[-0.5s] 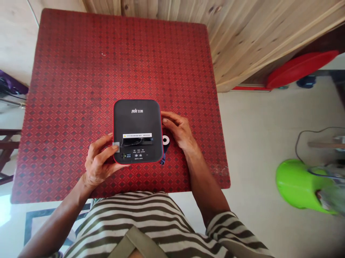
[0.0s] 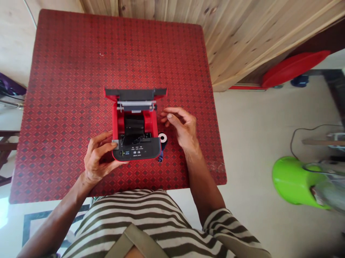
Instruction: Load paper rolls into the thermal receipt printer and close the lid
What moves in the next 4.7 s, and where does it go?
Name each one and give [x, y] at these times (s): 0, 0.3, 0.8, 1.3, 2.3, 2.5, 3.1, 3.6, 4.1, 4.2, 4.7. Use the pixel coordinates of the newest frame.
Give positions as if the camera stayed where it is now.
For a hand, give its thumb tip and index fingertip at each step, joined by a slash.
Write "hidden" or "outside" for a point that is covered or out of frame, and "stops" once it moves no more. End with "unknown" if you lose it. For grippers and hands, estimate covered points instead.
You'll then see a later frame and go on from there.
black paper roll with white ends: [134, 123] [134, 123] [130, 124] [179, 108] [160, 116] stops
black paper roll with white ends: [163, 140] [163, 140] [163, 140] [163, 140] [163, 137] [187, 141] [131, 125] [132, 124] [133, 126] stops
right hand: [168, 114]/[164, 112] [144, 124]/[135, 124] [133, 117]/[129, 122] [168, 119]/[171, 104] [161, 142]/[157, 134] [178, 149]/[176, 135] [135, 124]/[131, 128] [131, 120]/[129, 126] [136, 145]/[133, 145] [136, 143]/[132, 143] [136, 137]/[133, 139]

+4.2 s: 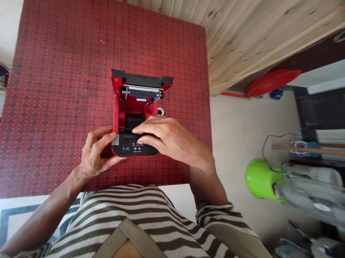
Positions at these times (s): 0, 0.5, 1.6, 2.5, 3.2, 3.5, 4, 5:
black and red receipt printer with hinged lid: [137, 115] [137, 116] [137, 118] [137, 123] [136, 124] [136, 124] [136, 123] [138, 117]
left hand: [125, 155]/[115, 135] [126, 154]/[115, 135] [125, 101]/[111, 42] [132, 158]/[138, 128] [121, 154]/[115, 141] [122, 153]/[117, 141] [123, 153]/[115, 139] [122, 155]/[114, 137]
right hand: [136, 139]/[132, 138] [138, 132]/[134, 134] [138, 130]/[134, 133] [141, 138]/[134, 139] [179, 121]/[174, 123] [173, 120]/[170, 123] [173, 120]/[170, 124] [137, 113]/[131, 109]

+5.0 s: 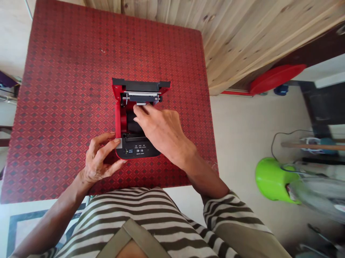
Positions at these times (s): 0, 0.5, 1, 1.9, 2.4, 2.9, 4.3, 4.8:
black paper roll with white ends: [162, 116] [162, 116] [162, 116] [162, 116] [162, 116] [177, 104] [133, 122] [138, 122]
black paper roll with white ends: [134, 120] [133, 121] [133, 120] [160, 140] stops
right hand: [138, 117]/[133, 114] [135, 115]/[128, 113] [138, 120]/[133, 118] [159, 145]/[156, 136] [167, 121]/[164, 108] [170, 112]/[169, 103] [139, 117]/[133, 121] [140, 143]/[134, 139]

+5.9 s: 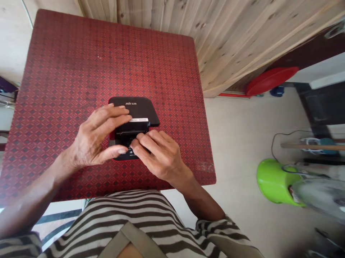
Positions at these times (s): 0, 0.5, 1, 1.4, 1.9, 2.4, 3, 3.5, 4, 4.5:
black paper roll with white ends: hidden hidden hidden hidden hidden hidden [128, 122] [126, 122] [169, 111] [155, 118]
left hand: [127, 153]/[132, 118] [131, 166]/[132, 132] [127, 164]/[120, 135] [121, 158]/[114, 143] [120, 158]/[113, 145] [120, 158]/[112, 145] [121, 158]/[112, 142] [121, 160]/[112, 141] [125, 161]/[114, 140] [126, 157]/[116, 139]
right hand: [136, 145]/[133, 147] [143, 148]/[137, 151] [165, 120]/[161, 118] [160, 118]/[157, 118] [161, 118]/[158, 118] [161, 118]/[157, 118] [138, 124]/[131, 125] [127, 121]/[123, 122] [165, 116]/[166, 108] [158, 127]/[157, 113]

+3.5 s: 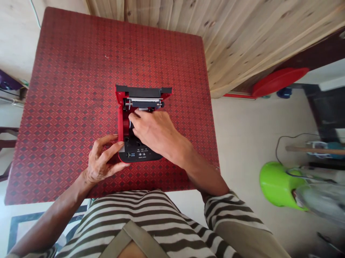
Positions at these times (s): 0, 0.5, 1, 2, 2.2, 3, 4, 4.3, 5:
black paper roll with white ends: [133, 123] [178, 113] [162, 119] stops
black paper roll with white ends: [164, 143] [164, 143] [164, 143] [189, 151] [163, 152] [148, 153] [138, 133] [135, 127] [134, 125]
left hand: [128, 161]/[121, 143] [132, 163]/[124, 142] [133, 159]/[125, 141] [131, 159]/[124, 142] [131, 174]/[119, 146] [132, 172]/[128, 172] [131, 164]/[129, 171] [127, 151]/[121, 155] [108, 135]/[106, 141]
right hand: [136, 123]/[131, 123] [174, 118]/[175, 110] [165, 128]/[164, 115] [184, 170]/[170, 145] [159, 175]/[153, 150] [155, 164]/[146, 147] [142, 136]/[136, 131] [140, 127]/[135, 127] [138, 123]/[131, 121]

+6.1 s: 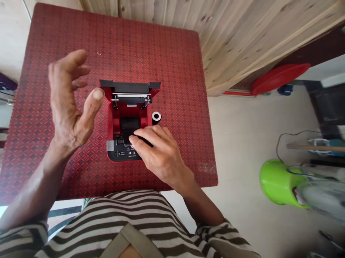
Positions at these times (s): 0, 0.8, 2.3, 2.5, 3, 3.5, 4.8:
black and red receipt printer with hinged lid: [130, 122] [131, 129] [130, 130] [131, 131] [130, 124] [130, 128] [132, 127]
left hand: [108, 94]/[84, 57] [126, 162]/[129, 132] [120, 158]/[111, 144] [119, 159]/[111, 144] [121, 158]/[112, 145] [118, 162]/[110, 149] [117, 160]/[108, 147]
right hand: [138, 142]/[129, 142] [132, 156]/[133, 148] [163, 132]/[154, 127] [163, 131]/[154, 126] [160, 133]/[153, 126] [157, 136]/[149, 130] [125, 120]/[122, 124]

